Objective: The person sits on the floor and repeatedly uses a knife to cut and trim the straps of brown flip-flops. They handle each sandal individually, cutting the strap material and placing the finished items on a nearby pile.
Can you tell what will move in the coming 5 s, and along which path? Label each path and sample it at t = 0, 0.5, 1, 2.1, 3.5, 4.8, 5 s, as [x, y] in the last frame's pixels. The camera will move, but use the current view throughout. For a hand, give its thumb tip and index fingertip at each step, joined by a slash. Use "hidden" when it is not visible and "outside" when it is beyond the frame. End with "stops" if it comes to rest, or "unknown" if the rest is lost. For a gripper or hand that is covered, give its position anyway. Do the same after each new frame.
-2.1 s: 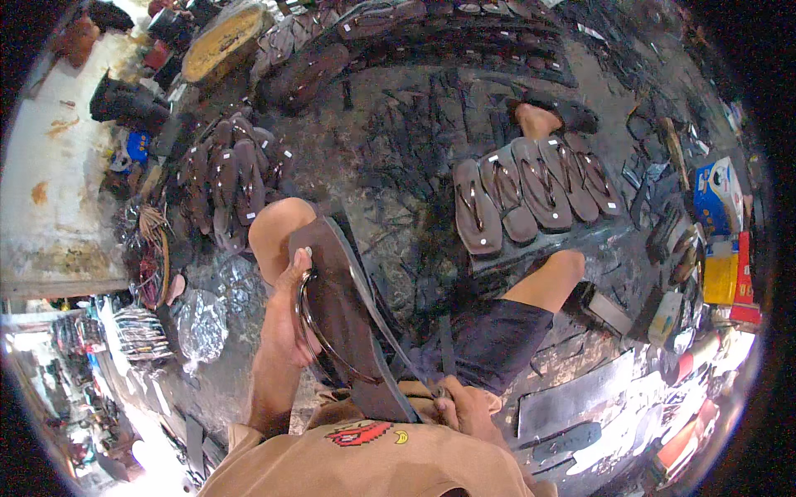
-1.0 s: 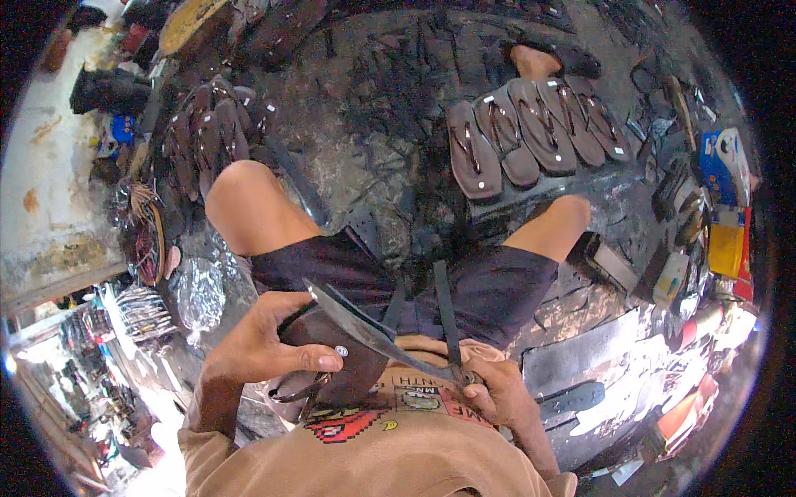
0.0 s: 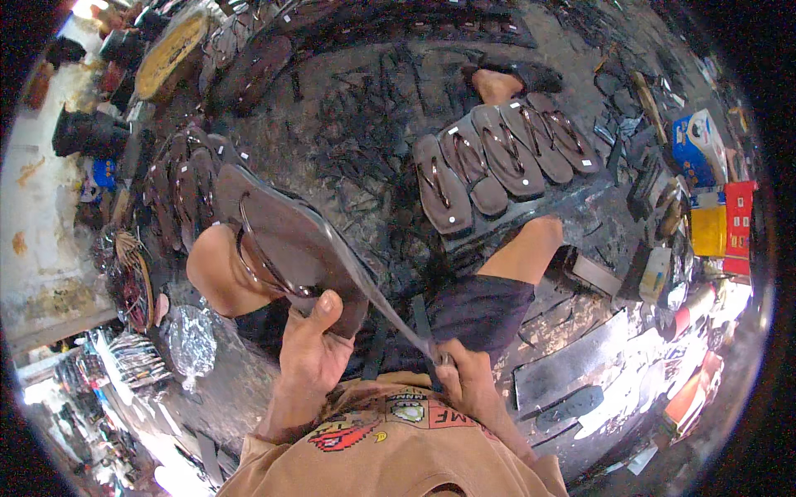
long knife: [388, 311] [341, 253] hidden [254, 249] [318, 256] [419, 159] [414, 153]
brown flip-flop: [292, 248] [298, 261] [306, 274] [288, 325] [265, 240] hidden hidden
brown flip-flop: [442, 186] [442, 186] [442, 186] [442, 186] [442, 186] [400, 145] [401, 147]
brown flip-flop: [473, 169] [473, 169] [473, 169] [473, 169] [473, 169] [443, 143] [444, 147]
brown flip-flop: [506, 152] [506, 152] [506, 152] [506, 152] [506, 152] [487, 142] [487, 147]
brown flip-flop: [537, 142] [537, 142] [537, 142] [537, 142] [537, 142] [524, 146] [521, 151]
brown flip-flop: [566, 134] [566, 134] [566, 134] [566, 134] [566, 134] [551, 153] [548, 157]
left hand: [322, 294]/[326, 269] [348, 334]/[329, 295] [342, 353]/[333, 331] [279, 284]/[281, 258] [311, 299]/[295, 270] [414, 157]/[395, 157] [412, 164]/[392, 163]
right hand: [434, 367]/[437, 356] [392, 300]/[402, 296] [300, 161]/[308, 177] [350, 263]/[369, 265] [361, 292]/[371, 283] [424, 234]/[433, 241] [420, 229]/[427, 227]

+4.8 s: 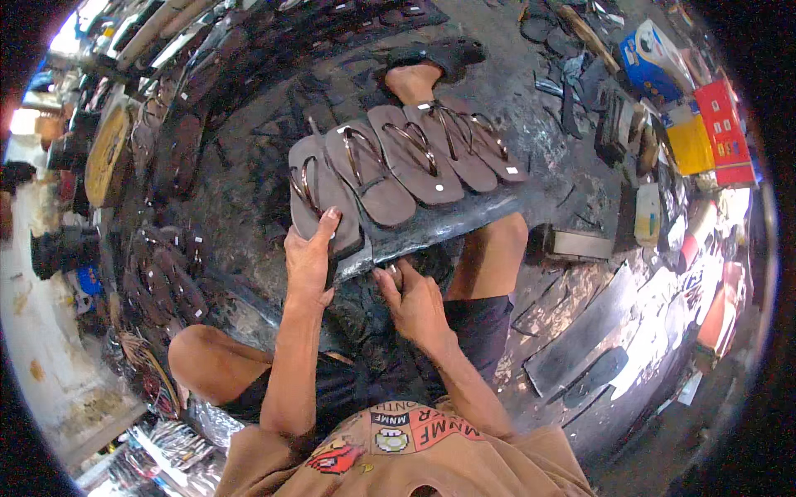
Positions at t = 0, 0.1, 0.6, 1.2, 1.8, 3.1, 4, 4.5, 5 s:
long knife: [351, 199] [346, 191] [333, 167] [304, 108] [346, 366] [327, 317] [273, 250] [224, 262] [217, 283]
brown flip-flop: [322, 195] [325, 196] [322, 193] [268, 305] [269, 409] [186, 339] [226, 341] [250, 340] [266, 391]
brown flip-flop: [368, 174] [371, 177] [366, 175] [378, 203] stops
brown flip-flop: [414, 155] [417, 160] [410, 157] [407, 172] stops
brown flip-flop: [456, 147] [456, 152] [449, 144] [437, 148] stops
brown flip-flop: [490, 143] [488, 148] [481, 131] [468, 121] stops
left hand: [336, 208]/[324, 207] [337, 215]/[325, 212] [330, 209]/[324, 206] [289, 352]/[251, 316] [226, 359]/[244, 339] [197, 325]/[207, 303] [272, 375]/[261, 346] [268, 378]/[265, 369] [220, 356]/[229, 327]
right hand: [377, 277]/[392, 276] [375, 269]/[384, 262] [351, 217]/[359, 207] [260, 252]/[266, 229] [402, 401]/[412, 388] [394, 382]/[395, 365] [324, 319]/[330, 319] [269, 287]/[282, 284] [281, 376]/[282, 343]

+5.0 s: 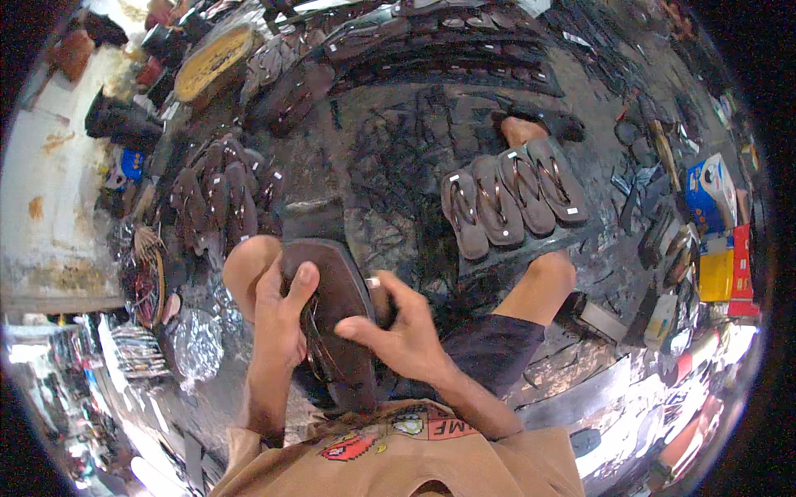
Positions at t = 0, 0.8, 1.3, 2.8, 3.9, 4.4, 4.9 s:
long knife: [312, 211] [287, 235] [378, 390] hidden [436, 270] [431, 261] [438, 249]
brown flip-flop: [333, 321] [324, 344] [320, 402] [326, 279] hidden hidden hidden
brown flip-flop: [464, 215] [464, 215] [464, 215] [464, 215] [376, 212] [380, 215] [375, 205]
brown flip-flop: [496, 201] [496, 201] [496, 201] [496, 201] [416, 197] [415, 198] [414, 186]
brown flip-flop: [527, 191] [527, 191] [527, 191] [527, 191] [444, 177] [439, 175] [439, 157]
brown flip-flop: [557, 181] [557, 181] [557, 181] [557, 181] [477, 165] [469, 159] [470, 139]
left hand: [305, 268]/[312, 253] [315, 293]/[318, 278] [331, 380]/[332, 355] [342, 342]/[329, 309] [384, 210]/[392, 228] [388, 218]/[396, 240] [384, 203]/[392, 223]
right hand: [353, 312]/[362, 285] [361, 283]/[373, 283] [441, 426]/[441, 411] [423, 276]/[413, 288] [451, 325]/[461, 332] [438, 288]/[454, 299] [445, 291]/[460, 304]

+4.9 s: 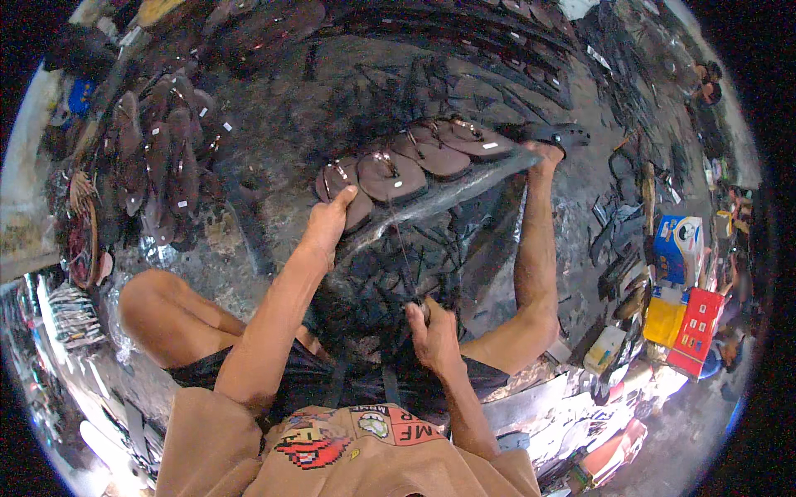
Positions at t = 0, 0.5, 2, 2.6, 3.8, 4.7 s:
long knife: [405, 255] hidden [472, 164] [357, 375] [325, 438] [360, 377]
brown flip-flop: [341, 190] [342, 209] [345, 395] [322, 417] [315, 479] [308, 358]
brown flip-flop: [391, 174] [387, 194] [412, 220] stops
brown flip-flop: [432, 152] [425, 180] [439, 196] stops
brown flip-flop: [474, 139] [461, 169] [469, 183] stops
left hand: [350, 187]/[354, 207] [353, 212]/[346, 226] [274, 321]/[290, 274] [278, 332]/[292, 304] [333, 492]/[321, 458] [325, 384]/[318, 338]
right hand: [408, 306]/[420, 318] [398, 279]/[409, 286] [360, 318]/[375, 283] [390, 435]/[400, 426] [398, 468]/[398, 448] [395, 429]/[401, 418]

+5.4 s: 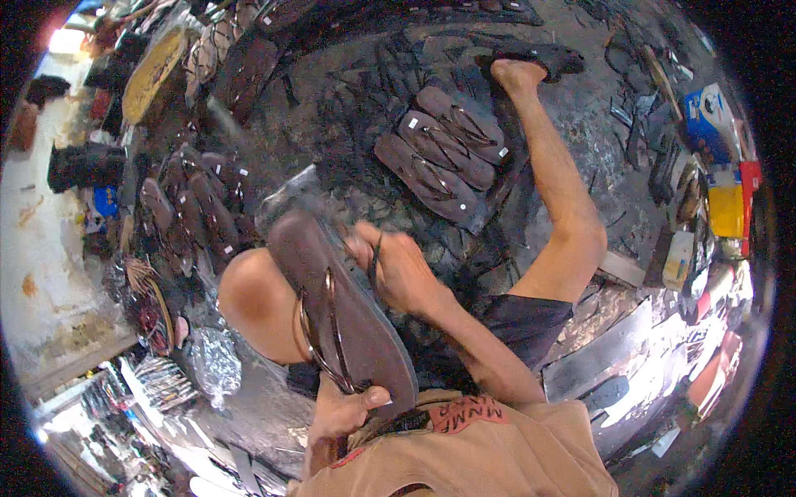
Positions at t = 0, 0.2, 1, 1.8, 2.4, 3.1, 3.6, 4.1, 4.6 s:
long knife: [284, 174] [335, 98] [398, 341] [383, 159] [589, 225] [683, 276] [562, 252] [423, 231] [419, 221]
brown flip-flop: [340, 313] [329, 310] [370, 358] [308, 259] [315, 263] [225, 199] [178, 162] stops
brown flip-flop: [425, 179] [425, 179] [425, 179] [425, 179] [425, 179] [425, 179] [389, 174] [361, 189] [367, 181]
brown flip-flop: [446, 150] [446, 150] [446, 150] [446, 150] [446, 150] [446, 150] [427, 161] [408, 173] [418, 173]
brown flip-flop: [463, 124] [463, 124] [463, 124] [463, 124] [463, 124] [463, 124] [459, 142] [441, 144] [450, 142]
left hand: [386, 396]/[366, 350] [392, 387]/[364, 354] [310, 325]/[327, 306] [331, 297]/[333, 268] [359, 331]/[334, 292] [476, 184]/[440, 205] [415, 185]/[383, 196] [393, 205]/[390, 208] [394, 203]/[390, 208]
right hand: [356, 238]/[357, 236] [350, 171]/[342, 191] [448, 384]/[462, 370] [431, 280]/[432, 274] [471, 349]/[483, 333] [665, 286]/[641, 286] [518, 298]/[519, 287] [448, 282]/[468, 284] [446, 269]/[465, 274]

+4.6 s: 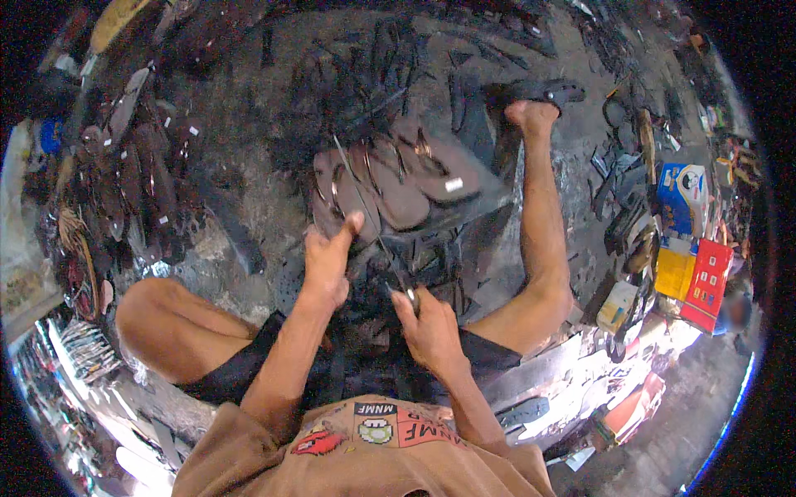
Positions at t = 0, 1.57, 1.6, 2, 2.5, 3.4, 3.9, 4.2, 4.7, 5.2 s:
long knife: [376, 230] [357, 185] [349, 179] [379, 165] [483, 124] [326, 300] [201, 264] [583, 137] [379, 318] [335, 325]
brown flip-flop: [342, 196] [366, 201] [360, 200] [344, 207] outside outside outside hidden outside [361, 462]
brown flip-flop: [391, 184] [396, 187] [391, 187] [377, 185] [425, 221] stops
brown flip-flop: [435, 160] [439, 169] [434, 168] [419, 164] [464, 207] stops
left hand: [354, 208]/[346, 209] [358, 225]/[354, 226] [357, 223]/[352, 225] [332, 234]/[336, 235] [347, 377]/[307, 309] [317, 357]/[311, 312] [329, 357]/[309, 294] [208, 326]/[212, 272] [298, 346]/[300, 300] [325, 372]/[305, 322]
right hand: [397, 288]/[413, 292] [401, 227]/[404, 208] [403, 218]/[406, 200] [349, 180]/[350, 180] [379, 269]/[378, 233] [419, 362]/[436, 345] [330, 266]/[346, 254] [523, 250]/[501, 240] [418, 382]/[426, 368] [387, 361]/[395, 351]

